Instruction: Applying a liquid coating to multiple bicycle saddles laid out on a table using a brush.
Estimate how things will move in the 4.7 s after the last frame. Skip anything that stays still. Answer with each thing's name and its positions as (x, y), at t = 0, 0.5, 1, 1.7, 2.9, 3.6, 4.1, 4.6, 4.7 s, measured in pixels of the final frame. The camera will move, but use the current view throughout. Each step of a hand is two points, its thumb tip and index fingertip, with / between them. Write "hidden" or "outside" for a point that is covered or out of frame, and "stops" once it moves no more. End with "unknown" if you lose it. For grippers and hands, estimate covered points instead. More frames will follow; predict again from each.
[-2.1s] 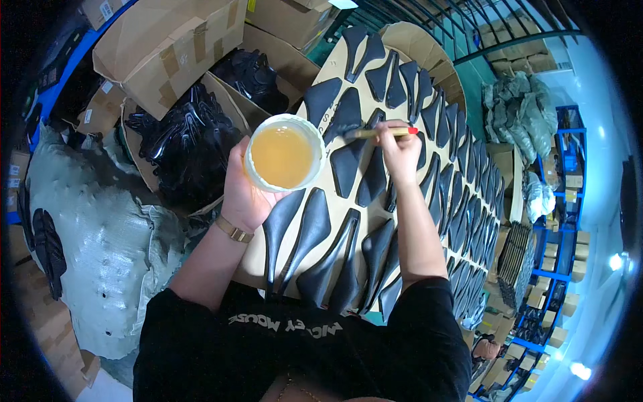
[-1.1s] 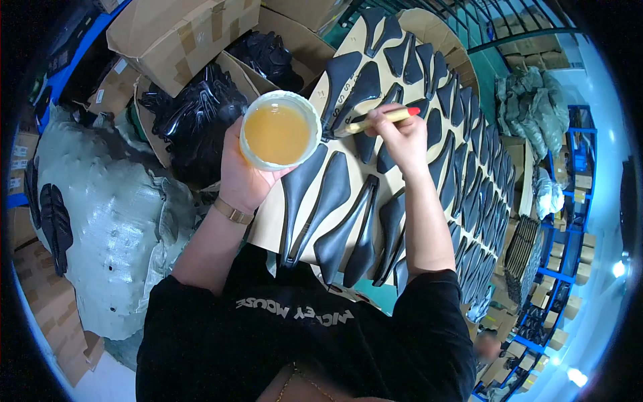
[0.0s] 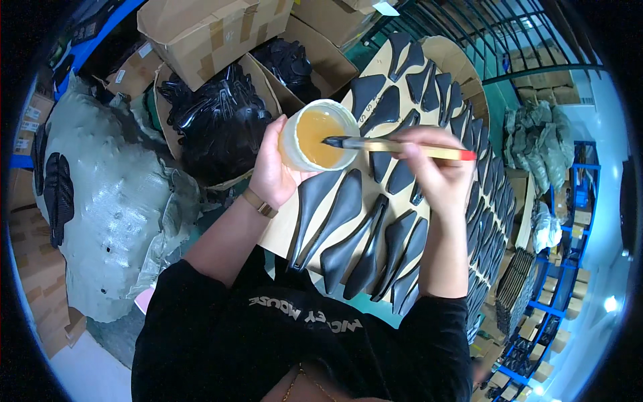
plastic cup of amber liquid: (318, 138) (327, 127) (313, 129) (302, 131) (295, 138) (317, 152) (403, 228) (449, 280) (453, 283)
wooden brush with red tip: (398, 148) (419, 111) (413, 88) (397, 79) (403, 86) (443, 182) (480, 295) (473, 304) (476, 310)
left hand: (279, 118)/(317, 114) (290, 107)/(325, 106) (277, 110)/(306, 107) (265, 114)/(291, 109) (254, 120)/(288, 115) (276, 130)/(314, 127) (385, 193)/(408, 207) (449, 260)/(456, 268) (453, 265)/(460, 273)
right hand: (405, 146)/(403, 140) (446, 107)/(437, 105) (416, 81)/(412, 82) (397, 73)/(395, 74) (403, 79)/(401, 81) (451, 176)/(446, 175) (486, 298)/(485, 290) (487, 311)/(481, 306) (488, 316)/(483, 311)

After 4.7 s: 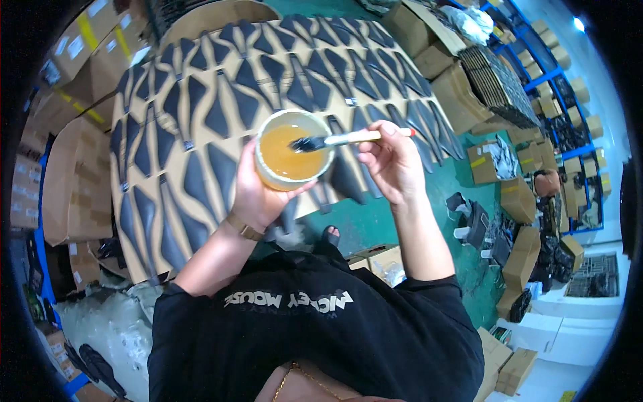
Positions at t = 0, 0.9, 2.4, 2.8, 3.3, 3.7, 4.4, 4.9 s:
plastic cup of amber liquid: (293, 150) (388, 119) (390, 122) (402, 129) (418, 138) (402, 129) (382, 120) (372, 119)
wooden brush with red tip: (356, 138) (450, 114) (456, 171) (472, 168) (474, 129) (459, 124) (442, 113) (437, 119)
left hand: (255, 141)/(291, 132) (365, 110)/(386, 109) (372, 111)/(392, 112) (378, 114)/(398, 117) (396, 118)/(409, 122) (384, 113)/(405, 118) (357, 109)/(380, 107) (345, 108)/(366, 105)
right hand: (386, 125)/(371, 127) (447, 111)/(447, 111) (459, 171)/(460, 171) (473, 166)/(473, 166) (478, 125)/(478, 123) (469, 118)/(463, 120) (446, 109)/(444, 110) (435, 114)/(434, 115)

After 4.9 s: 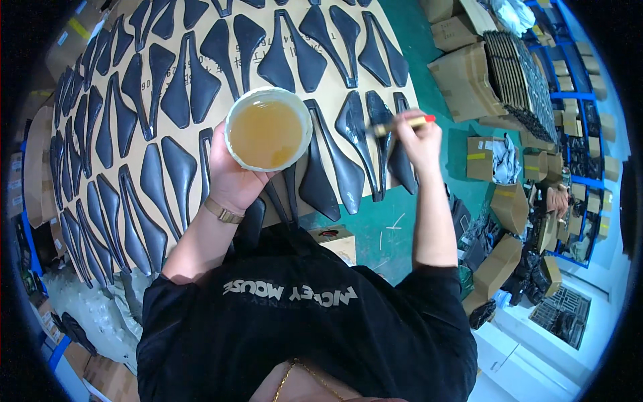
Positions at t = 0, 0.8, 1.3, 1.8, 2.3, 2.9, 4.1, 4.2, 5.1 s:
plastic cup of amber liquid: (268, 131) (264, 133) (273, 132) (281, 133) (303, 139) (384, 149) (357, 146) (357, 146) (352, 138)
wooden brush with red tip: (398, 126) (404, 161) (407, 184) (429, 199) (410, 106) (457, 163) (444, 158) (445, 151) (452, 175)
left hand: (223, 120)/(265, 107) (225, 128)/(267, 113) (235, 124)/(279, 114) (240, 122)/(288, 115) (254, 129)/(299, 119) (351, 130)/(379, 130) (318, 139)/(347, 127) (318, 139)/(347, 126) (310, 133)/(343, 119)
right hand: (396, 119)/(396, 118) (405, 156)/(403, 155) (408, 186)/(408, 182) (435, 195)/(433, 194) (408, 99)/(411, 99) (455, 163)/(455, 157) (442, 153)/(442, 153) (442, 150)/(443, 149) (453, 171)/(452, 171)

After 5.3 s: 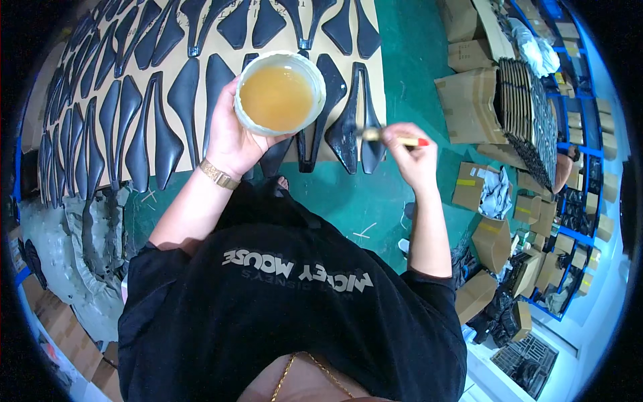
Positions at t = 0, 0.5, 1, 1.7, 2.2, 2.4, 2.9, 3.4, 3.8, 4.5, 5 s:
plastic cup of amber liquid: (279, 93) (259, 105) (259, 102) (261, 104) (275, 104) (277, 101) (321, 123) (335, 136) (347, 137) (304, 105) (286, 95)
wooden brush with red tip: (390, 138) (401, 71) (392, 71) (385, 66) (398, 76) (411, 101) (460, 158) (410, 170) (435, 168) (407, 169) (406, 163)
left hand: (234, 81)/(276, 73) (218, 93)/(254, 80) (211, 88)/(250, 73) (217, 91)/(257, 76) (229, 87)/(271, 77) (234, 82)/(276, 75) (287, 87)/(320, 100) (312, 98)/(349, 116) (320, 98)/(355, 119) (273, 77)/(310, 83) (264, 72)/(300, 79)
right hand: (397, 134)/(395, 132) (396, 64)/(395, 63) (390, 64)/(388, 64) (389, 61)/(388, 59) (400, 76)/(399, 75) (407, 96)/(406, 97) (475, 154)/(473, 151) (397, 173)/(406, 163) (466, 171)/(450, 167) (411, 157)/(412, 158) (393, 161)/(398, 158)

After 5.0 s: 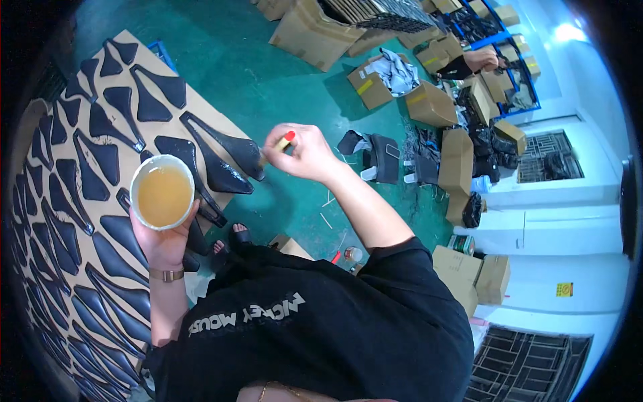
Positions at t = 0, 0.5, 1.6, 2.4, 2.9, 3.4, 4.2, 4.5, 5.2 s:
plastic cup of amber liquid: (163, 193) (162, 189) (159, 199) (150, 220) (153, 246) (138, 257) (120, 272) (119, 268) (120, 265)
wooden brush with red tip: (278, 148) (280, 131) (281, 118) (303, 166) (147, 277) (184, 206) (202, 238) (190, 260) (177, 206)
left hand: (135, 197)/(160, 173) (133, 192)/(161, 168) (126, 210)/(153, 181) (119, 234)/(138, 204) (119, 247)/(142, 226) (107, 262)/(121, 237) (98, 281)/(104, 261) (97, 281)/(105, 257) (98, 281)/(103, 254)
right hand: (268, 157)/(270, 151) (276, 133)/(281, 132) (276, 113)/(278, 114) (304, 159)/(304, 159) (145, 274)/(145, 263) (194, 179)/(187, 187) (190, 232)/(192, 228) (186, 256)/(186, 251) (170, 206)/(172, 199)

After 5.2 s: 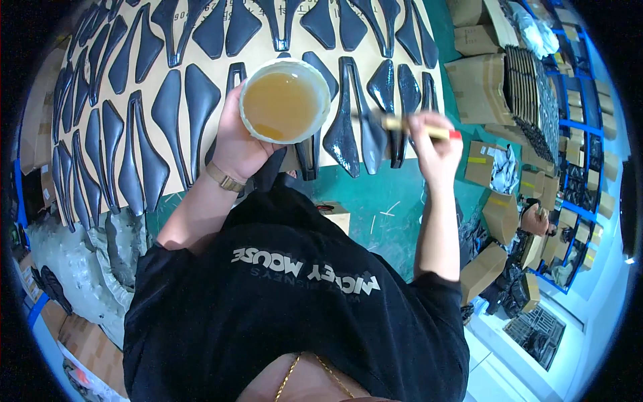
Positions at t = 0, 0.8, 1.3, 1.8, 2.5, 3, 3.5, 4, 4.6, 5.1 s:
plastic cup of amber liquid: (284, 102) (284, 102) (284, 101) (284, 103) (282, 106) (313, 112) (344, 134) (330, 129) (317, 115) (302, 112)
wooden brush with red tip: (408, 126) (381, 49) (381, 64) (402, 90) (401, 112) (406, 180) (410, 168) (430, 149) (418, 160) (414, 164)
left hand: (237, 88)/(278, 76) (237, 86)/(271, 74) (242, 86)/(278, 75) (237, 87)/(276, 73) (238, 94)/(280, 80) (264, 91)/(307, 84) (308, 99)/(338, 104) (292, 94)/(323, 97) (275, 88)/(315, 87) (259, 94)/(297, 90)
right hand: (406, 120)/(407, 117) (381, 51)/(382, 48) (382, 63)/(383, 59) (394, 92)/(395, 91) (396, 105)/(395, 104) (408, 172)/(410, 169) (422, 171)/(428, 160) (436, 146)/(435, 145) (417, 153)/(417, 155) (403, 168)/(406, 165)

